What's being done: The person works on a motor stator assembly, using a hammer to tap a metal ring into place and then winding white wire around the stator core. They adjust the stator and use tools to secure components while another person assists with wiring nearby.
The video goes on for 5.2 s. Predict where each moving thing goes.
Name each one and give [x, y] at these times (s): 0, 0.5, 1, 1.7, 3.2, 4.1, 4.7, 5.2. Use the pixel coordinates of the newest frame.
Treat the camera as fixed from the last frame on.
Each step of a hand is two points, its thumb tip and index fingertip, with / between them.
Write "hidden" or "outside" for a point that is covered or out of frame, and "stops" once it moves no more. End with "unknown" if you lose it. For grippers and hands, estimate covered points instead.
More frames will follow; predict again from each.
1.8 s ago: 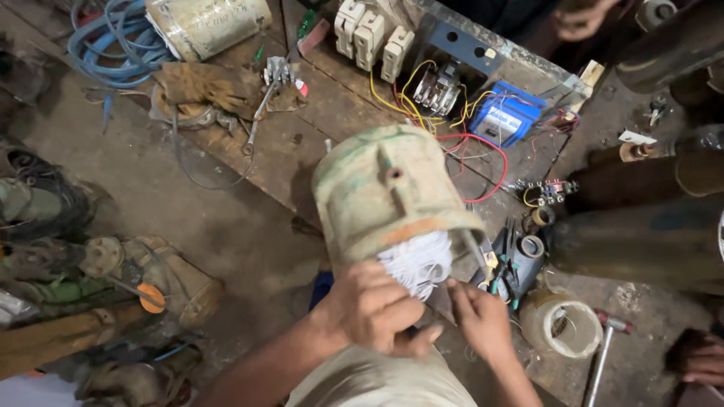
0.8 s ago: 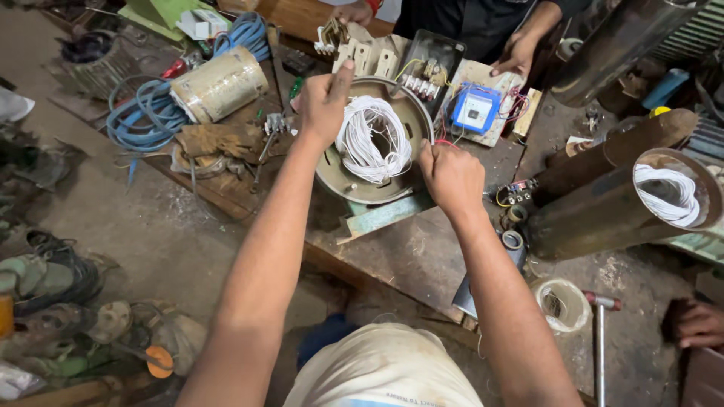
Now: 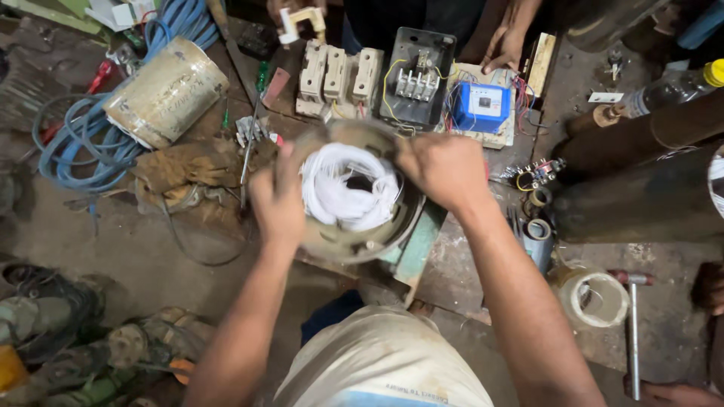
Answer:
green motor stator with white windings: [351, 192] [356, 204] [368, 211] [360, 200] [415, 220] [370, 223] [381, 218] [402, 222]
red-headed hammer with steel handle: [633, 326] [633, 326] [633, 326] [633, 326] [633, 326] [632, 325] [671, 321] [515, 262]
left hand: [288, 149]/[294, 186] [307, 179]/[305, 211] [313, 195]/[319, 207] [322, 225]/[290, 203] [364, 198]/[363, 165] [274, 253]/[270, 245] [360, 251]/[366, 223] [376, 258]/[398, 228]
right hand: [396, 147]/[416, 161] [399, 156]/[420, 167] [418, 176]/[429, 179] [479, 182]/[466, 186] [462, 331]/[459, 312] [623, 324]/[642, 326] [670, 333]/[691, 334] [573, 319]/[553, 265]

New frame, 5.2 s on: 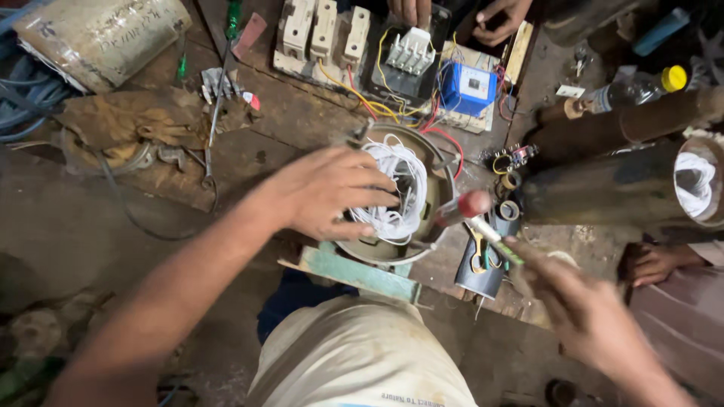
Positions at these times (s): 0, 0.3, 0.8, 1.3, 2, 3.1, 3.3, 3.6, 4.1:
green motor stator with white windings: [385, 198] [395, 203] [400, 208] [396, 206] [393, 204] [392, 202] [392, 200] [413, 201] [413, 201]
red-headed hammer with steel handle: [498, 240] [510, 209] [481, 205] [453, 208] [516, 161] [477, 206] [496, 182] [563, 223] [471, 247]
left hand: [365, 233]/[389, 203] [380, 233]/[392, 205] [383, 229]/[387, 211] [379, 223]/[389, 211] [376, 220]/[393, 210] [373, 216]/[390, 207] [373, 212]/[390, 205] [369, 217]/[390, 188] [391, 180]/[397, 162]
right hand: [546, 292]/[534, 244] [527, 278]/[509, 217] [551, 284]/[524, 220] [536, 244]/[483, 207] [570, 210]/[542, 165] [544, 234]/[494, 202] [560, 237]/[521, 195] [572, 284]/[584, 250] [463, 286]/[476, 252]

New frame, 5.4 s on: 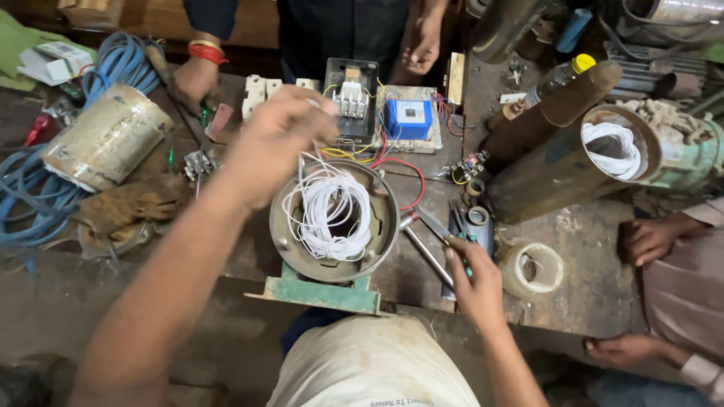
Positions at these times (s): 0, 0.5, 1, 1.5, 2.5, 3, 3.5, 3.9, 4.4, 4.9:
red-headed hammer with steel handle: [428, 254] [422, 258] [413, 264] stops
long white lead wire: hidden hidden [384, 252] [400, 225] [488, 382] [435, 326] [384, 362] [504, 373] [501, 276] [531, 257]
long white lead wire: [311, 158] [308, 174] [368, 181] [420, 186] [352, 125] [401, 183] [358, 46] [321, 143] [328, 60] [198, 159]
left hand: [337, 119]/[333, 130] [340, 198]/[321, 146] [300, 166]/[304, 168] [401, 201]/[405, 176] [381, 132]/[380, 114] [392, 205]/[424, 164] [378, 29]/[374, 23] [271, 211]/[305, 168] [380, 286]/[379, 272] [183, 127]/[208, 138]
right hand: [446, 256]/[446, 241] [363, 209]/[361, 206] [405, 317]/[425, 275] [413, 280]/[440, 215] outside [395, 221]/[397, 211] [466, 404]/[448, 384] outside [708, 295]/[633, 311] [639, 249]/[610, 271]

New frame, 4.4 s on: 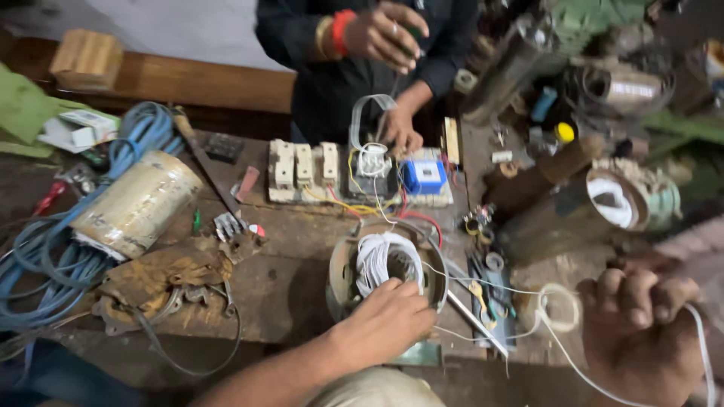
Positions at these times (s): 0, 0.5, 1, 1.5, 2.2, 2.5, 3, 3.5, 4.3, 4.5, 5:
long white lead wire: [549, 317] [539, 297] [509, 279] [514, 299] [477, 302] stops
long white lead wire: [368, 136] [275, 227] [346, 199] stops
white lead wire with bundled end: hidden hidden hidden outside [433, 325] [453, 349] stops
left hand: [427, 336]/[423, 322] [251, 197]/[269, 206] [381, 318]/[369, 300] outside/[317, 405] [336, 289]/[342, 267] [346, 301]/[360, 274] [353, 300]/[355, 289] [368, 304]/[370, 279] [368, 270]/[358, 248] [366, 265]/[359, 252] [372, 260]/[374, 254]
right hand: [708, 319]/[655, 338] [623, 283]/[605, 305] [502, 282]/[495, 290] [546, 281]/[542, 292] [463, 355]/[453, 330] [421, 359]/[398, 337] [395, 332]/[387, 312] [394, 324]/[385, 304] [395, 323]/[382, 303] [394, 325]/[382, 305] [394, 328]/[382, 310]

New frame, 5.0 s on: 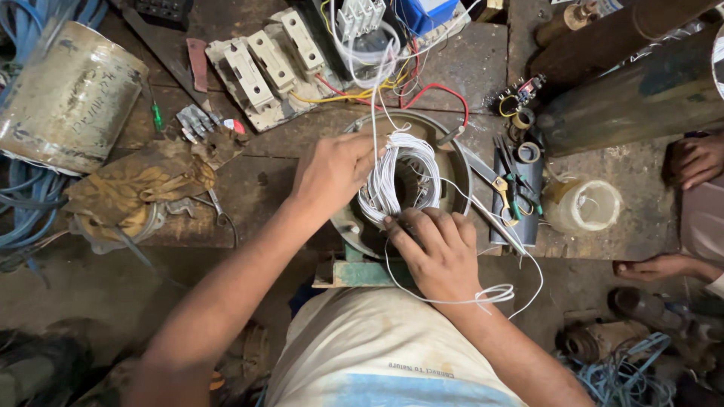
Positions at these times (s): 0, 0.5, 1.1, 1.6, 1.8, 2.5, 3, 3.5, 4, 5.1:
long white lead wire: [532, 258] [532, 258] [532, 258] [604, 234] [621, 242] [685, 241] outside outside [711, 308] [508, 73]
white lead wire with bundled end: [484, 296] [484, 296] [484, 296] [484, 296] [484, 296] [484, 296] [485, 288] [485, 281] [429, 266] [468, 279]
left hand: [376, 158]/[379, 149] [366, 172]/[382, 154] [373, 203]/[399, 191] [393, 222]/[407, 203] [426, 174]/[437, 156] [414, 175]/[387, 151] [592, 288]/[568, 252] [463, 295]/[462, 283] [452, 275]/[459, 264] [501, 298]/[500, 278]
right hand: [404, 240]/[389, 222] [405, 247]/[393, 219] [456, 212]/[468, 183] [474, 184]/[478, 175] [474, 184]/[483, 175] [604, 220]/[595, 204] [633, 266]/[635, 258] [598, 203]/[594, 175] [560, 247]/[564, 241] [408, 104]/[421, 98]

